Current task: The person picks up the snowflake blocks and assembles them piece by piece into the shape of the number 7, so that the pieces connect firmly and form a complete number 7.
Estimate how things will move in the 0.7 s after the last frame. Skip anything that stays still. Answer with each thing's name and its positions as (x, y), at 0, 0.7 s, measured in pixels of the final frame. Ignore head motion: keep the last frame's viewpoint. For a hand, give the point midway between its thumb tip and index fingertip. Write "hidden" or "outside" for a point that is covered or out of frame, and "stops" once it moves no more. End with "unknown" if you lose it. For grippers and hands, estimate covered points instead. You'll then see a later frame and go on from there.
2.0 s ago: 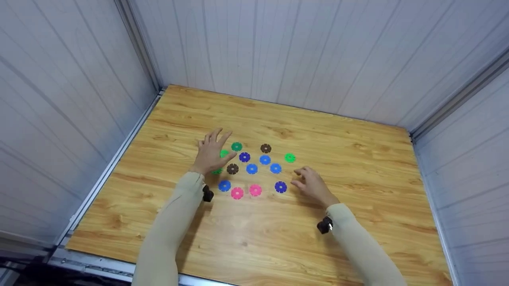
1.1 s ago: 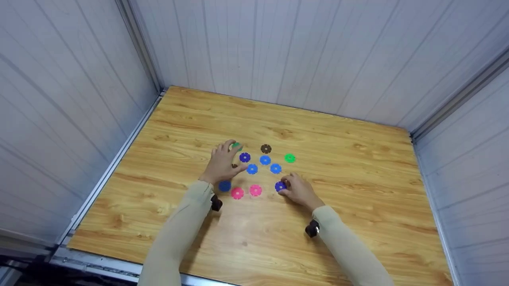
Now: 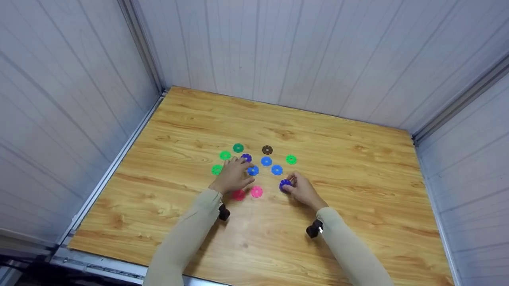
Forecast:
left hand: (252, 172) (257, 183)

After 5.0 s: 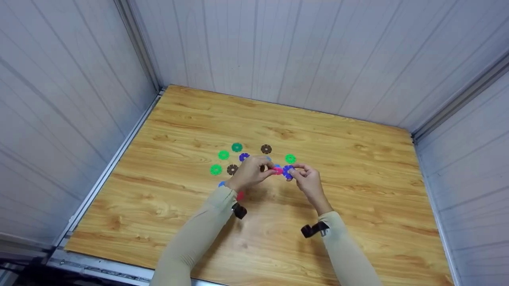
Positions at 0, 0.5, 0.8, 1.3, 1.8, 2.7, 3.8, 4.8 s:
pink snowflake block: (277, 171) (278, 170) (279, 170) (282, 171) (283, 172) (286, 174) stops
left hand: (274, 170) (276, 170) (276, 170) (278, 170) (279, 172) (282, 174) (277, 171) (255, 168)

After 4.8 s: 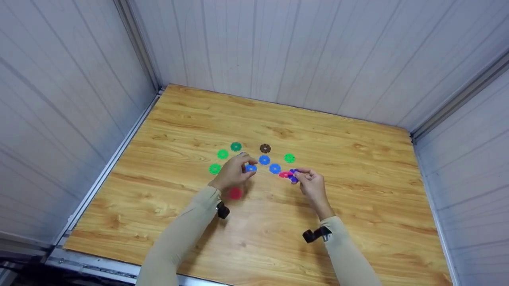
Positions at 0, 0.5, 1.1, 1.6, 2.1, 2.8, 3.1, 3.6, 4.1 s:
left hand: (254, 167) (241, 163) (235, 163) (234, 165) (231, 170) (231, 170) (231, 169) stops

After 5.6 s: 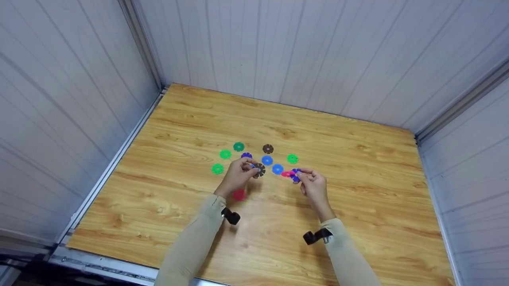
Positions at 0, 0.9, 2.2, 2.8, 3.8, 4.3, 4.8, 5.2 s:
brown snowflake block: (259, 169) (266, 168) (274, 172) (273, 173) (277, 175) (280, 175) stops
left hand: (255, 166) (262, 163) (271, 167) (272, 167) (273, 171) stops

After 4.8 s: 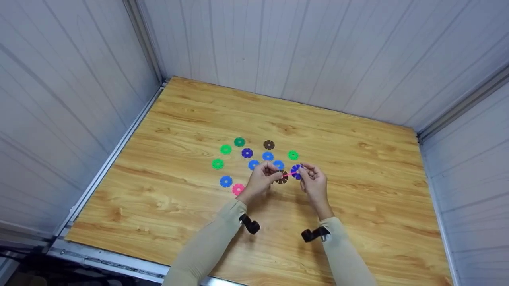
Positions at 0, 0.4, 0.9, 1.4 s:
dark blue snowflake block: (298, 172) (295, 165) (294, 161) (293, 160)
right hand: (298, 166) (297, 165) (283, 176) (283, 177)

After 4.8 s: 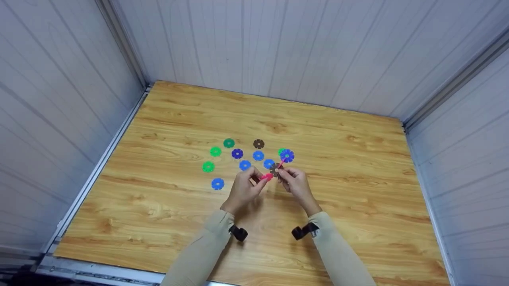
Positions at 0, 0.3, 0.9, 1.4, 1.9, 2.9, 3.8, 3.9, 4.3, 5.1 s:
dark blue snowflake block: (287, 156) (286, 156) (288, 157) (290, 158) (291, 157) (295, 155) (298, 156) stops
pink snowflake block: (282, 164) (281, 162) (282, 163) (283, 165) (285, 163) (289, 163) (291, 162) stops
brown snowflake block: (276, 170) (276, 168) (276, 168) (276, 169) (277, 168) (283, 168) (285, 168) stops
pink snowflake block: (266, 177) (267, 176) (267, 176) (270, 177) (271, 176) (277, 176) (280, 176) (280, 175) (280, 174) (279, 171)
light blue snowflake block: (218, 184) (218, 184) (218, 184) (218, 184) (218, 184) hidden (218, 186) (219, 186) (231, 185) (263, 179)
left hand: (262, 178) (263, 177) (265, 177) (267, 178) (269, 176) (241, 178) (217, 183) (218, 184) (230, 183) (260, 176)

